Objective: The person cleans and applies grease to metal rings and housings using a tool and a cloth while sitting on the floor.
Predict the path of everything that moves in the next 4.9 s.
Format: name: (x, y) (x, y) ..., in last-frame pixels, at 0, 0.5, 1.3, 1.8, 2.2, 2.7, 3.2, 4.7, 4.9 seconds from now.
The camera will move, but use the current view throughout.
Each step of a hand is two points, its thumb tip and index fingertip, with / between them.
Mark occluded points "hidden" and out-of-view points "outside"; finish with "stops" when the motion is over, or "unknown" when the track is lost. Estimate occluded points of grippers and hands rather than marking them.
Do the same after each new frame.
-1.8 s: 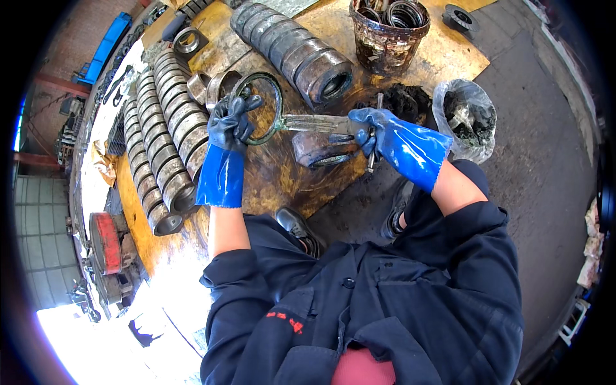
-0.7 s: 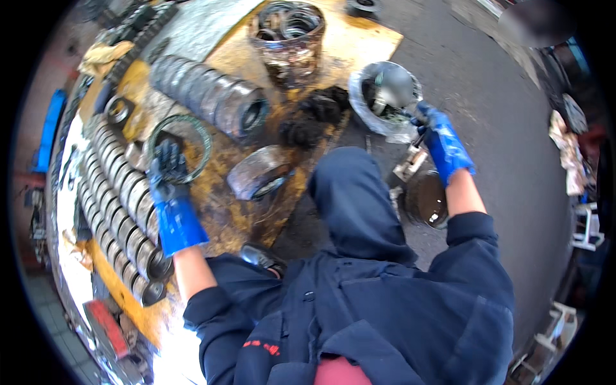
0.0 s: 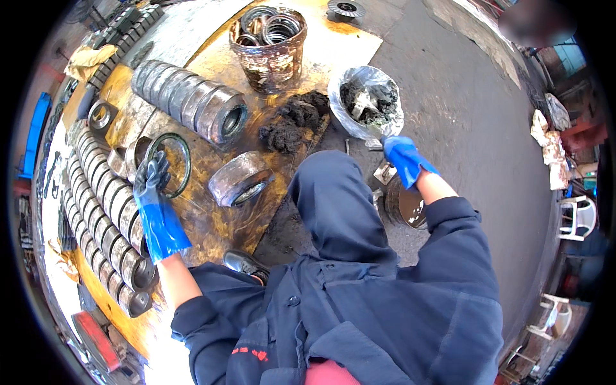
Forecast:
thin greasy metal ring: (168, 166) (174, 167) (173, 170) (162, 166) (152, 160) (141, 154) (150, 150) (177, 144) (185, 140)
flat metal scraper with T-handle: (377, 145) (198, 144) (219, 136) (216, 143) (215, 148) (200, 176) (194, 150) (210, 123) (209, 126)
left hand: (154, 159)/(155, 153) (153, 164)/(158, 158) (153, 164)/(158, 160) (142, 165)/(147, 157) (134, 166)/(137, 155) (127, 171)/(129, 153) (126, 172)/(129, 155) (171, 164)/(167, 151) (188, 177)/(186, 162)
right hand: (388, 143)/(387, 142) (245, 149)/(223, 138) (233, 138)/(227, 134) (232, 138)/(235, 146) (236, 140)/(236, 148) (225, 168)/(218, 181) (240, 147)/(222, 155) (235, 138)/(231, 140) (236, 132)/(231, 135)

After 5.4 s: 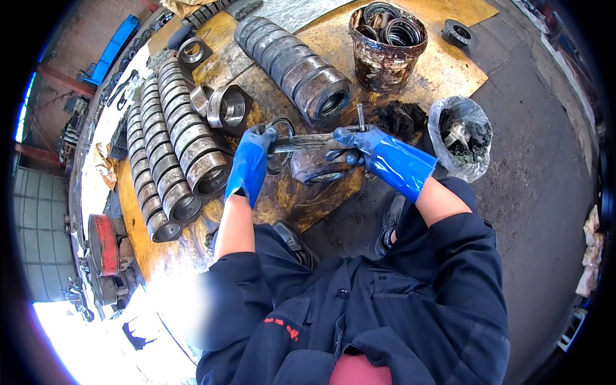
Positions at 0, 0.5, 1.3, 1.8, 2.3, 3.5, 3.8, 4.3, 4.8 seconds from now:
thin greasy metal ring: (278, 146) (281, 143) (260, 130) (248, 123) (245, 115) (264, 117) (270, 127) (293, 116) hidden
flat metal scraper with T-handle: (314, 142) (307, 130) (325, 124) (316, 132) (311, 141) (453, 178) (472, 151) (319, 111) (394, 38)
left hand: (274, 128)/(275, 136) (261, 126)/(269, 125) (238, 113)/(248, 113) (226, 112)/(237, 109) (222, 113)/(232, 103) (248, 111)/(256, 106) (263, 119)/(267, 111) (285, 121)/(288, 114) (295, 125)/(294, 115)
right hand: (338, 133)/(334, 138) (336, 149)/(326, 135) (338, 114)/(337, 129) (339, 121)/(339, 129) (338, 133)/(323, 142) (460, 183)/(459, 177) (469, 158)/(466, 153) (346, 137)/(334, 135) (406, 31)/(407, 33)

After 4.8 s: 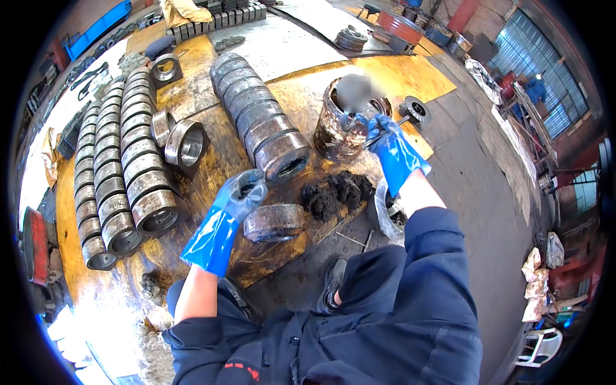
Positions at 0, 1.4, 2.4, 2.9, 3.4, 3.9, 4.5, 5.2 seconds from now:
flat metal scraper with T-handle: (366, 118) (315, 217) (358, 177) (330, 192) (313, 217) (298, 226) (306, 224) (274, 234)
greasy metal bearing housing: (274, 223) (274, 223) (274, 209) (269, 203) stops
left hand: (263, 189)/(262, 178) (238, 215)/(232, 202) (249, 203)/(249, 198) (250, 178)/(240, 173) (236, 195)/(229, 191) (223, 190)/(214, 181) (222, 193)/(214, 181) (212, 193)/(202, 183)
right hand: (378, 113)/(379, 116) (328, 219)/(324, 219) (382, 195)/(367, 193) (343, 203)/(338, 202) (328, 217)/(324, 213) (331, 225)/(329, 219) (336, 230)/(332, 225) (287, 242)/(286, 236)

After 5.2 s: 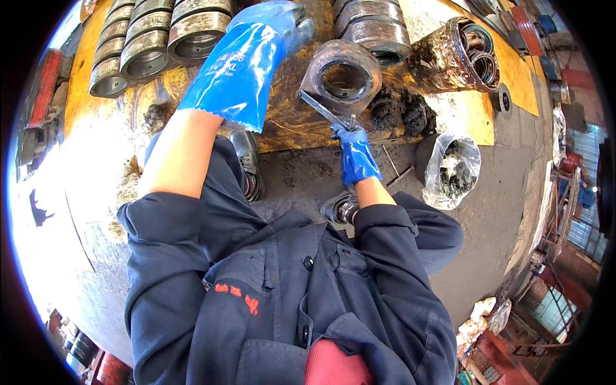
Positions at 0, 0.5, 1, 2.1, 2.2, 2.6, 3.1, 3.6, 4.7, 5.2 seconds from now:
flat metal scraper with T-handle: (325, 112) (347, 117) (339, 112) (457, 183) (459, 186) (459, 152) (394, 105) (382, 96) (343, 76) (321, 54)
left hand: (309, 22)/(300, 7) (311, 18)/(295, 20) (305, 14)/(294, 17) (313, 23)/(305, 11) (308, 23)/(301, 12) (315, 20)/(304, 11) (302, 10)/(294, 6) (304, 12)/(297, 9) (307, 7)/(296, 2) (304, 5)/outside
right hand: (335, 127)/(337, 121) (360, 133)/(358, 126) (345, 123)/(344, 119) (460, 190)/(458, 190) (449, 187)/(447, 186) (469, 170)/(465, 166) (409, 125)/(404, 126) (399, 118)/(396, 118) (348, 71)/(356, 64) (331, 66)/(336, 62)

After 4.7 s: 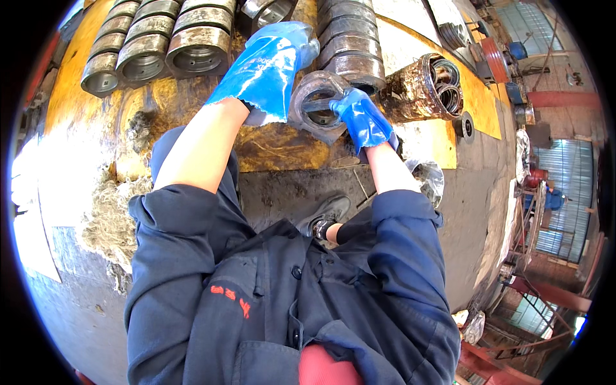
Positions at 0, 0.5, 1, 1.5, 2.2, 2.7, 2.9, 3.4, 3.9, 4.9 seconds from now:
flat metal scraper with T-handle: (322, 104) (304, 83) (361, 124) (324, 129) (362, 114) (332, 96) (324, 100) (338, 98) (337, 88) (412, 210)
left hand: (305, 41)/(294, 34) (303, 39)/(294, 32) (305, 45)/(297, 32) (303, 46)/(295, 33) (302, 43)/(295, 38) (300, 41)/(291, 33) (304, 40)/(294, 32) (303, 40)/(292, 30) (299, 34)/(285, 27) (307, 58)/(301, 48)
right hand: (328, 99)/(335, 94) (312, 95)/(316, 91) (366, 127)/(370, 124) (345, 136)/(342, 136) (382, 130)/(376, 129) (354, 111)/(350, 107) (348, 113)/(342, 111) (356, 112)/(351, 110) (350, 91)/(349, 91) (406, 214)/(407, 212)

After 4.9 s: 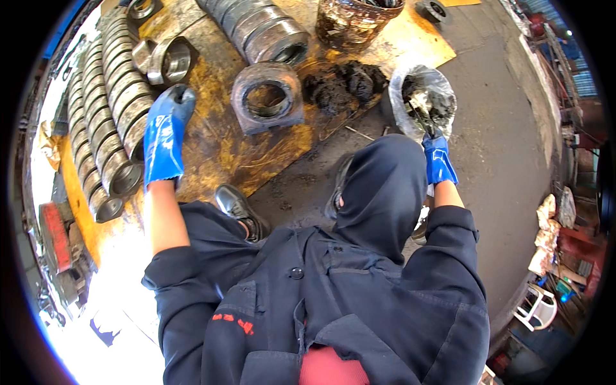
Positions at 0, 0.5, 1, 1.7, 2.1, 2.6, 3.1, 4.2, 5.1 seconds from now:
flat metal scraper with T-handle: (429, 126) (430, 113) (341, 96) (330, 103) (324, 118) (277, 146) (281, 142) (323, 122) (330, 120)
greasy metal bearing housing: (267, 97) (267, 97) (263, 100) (267, 101) (265, 102) (274, 98) (274, 97) (286, 112) (282, 115)
left hand: (191, 91)/(185, 85) (208, 106)/(202, 102) (247, 63)/(242, 68) (243, 64)/(235, 70) (246, 65)/(235, 70) (252, 65)/(245, 74) (254, 65)/(248, 73) (250, 99)/(246, 97) (225, 69)/(221, 70)
right hand: (426, 134)/(427, 131) (436, 119)/(434, 117) (352, 90)/(356, 103) (332, 103)/(333, 106) (343, 109)/(337, 113) (289, 155)/(283, 151) (295, 142)/(290, 145) (326, 123)/(331, 126) (344, 137)/(338, 124)

